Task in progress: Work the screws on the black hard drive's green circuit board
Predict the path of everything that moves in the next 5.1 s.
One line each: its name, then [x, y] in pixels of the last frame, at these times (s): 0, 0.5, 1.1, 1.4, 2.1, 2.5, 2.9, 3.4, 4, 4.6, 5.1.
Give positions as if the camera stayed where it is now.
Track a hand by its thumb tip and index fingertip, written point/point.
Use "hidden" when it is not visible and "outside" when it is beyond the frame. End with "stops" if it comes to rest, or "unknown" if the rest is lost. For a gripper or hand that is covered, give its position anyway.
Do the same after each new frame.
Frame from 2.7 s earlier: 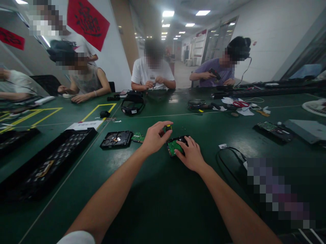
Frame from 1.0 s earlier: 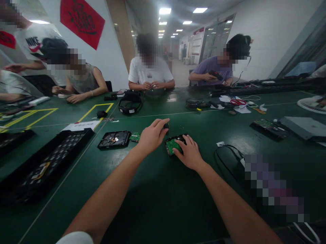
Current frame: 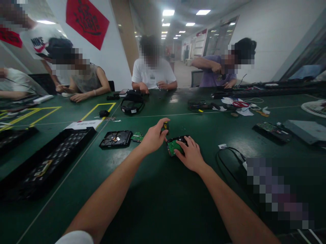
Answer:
left hand: [168, 130]/[170, 120] [169, 133]/[169, 120] [169, 135]/[171, 119] [169, 134]/[171, 118] [171, 136]/[175, 121] [169, 135]/[172, 117] [169, 135]/[172, 117] [169, 135]/[172, 119] [169, 136]/[174, 120] [168, 135]/[173, 120] [171, 137]/[175, 121]

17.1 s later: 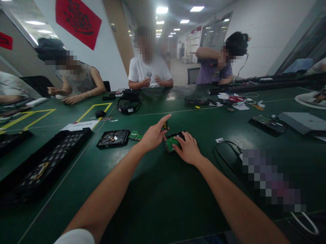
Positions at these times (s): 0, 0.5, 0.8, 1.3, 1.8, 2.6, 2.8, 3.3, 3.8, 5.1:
left hand: [166, 132]/[169, 115] [166, 132]/[169, 117] [167, 132]/[169, 117] [166, 133]/[169, 116] [167, 133]/[168, 116] [168, 132]/[167, 115] [168, 132]/[167, 115] [168, 132]/[169, 116] [166, 127]/[167, 118] [163, 124]/[168, 117]

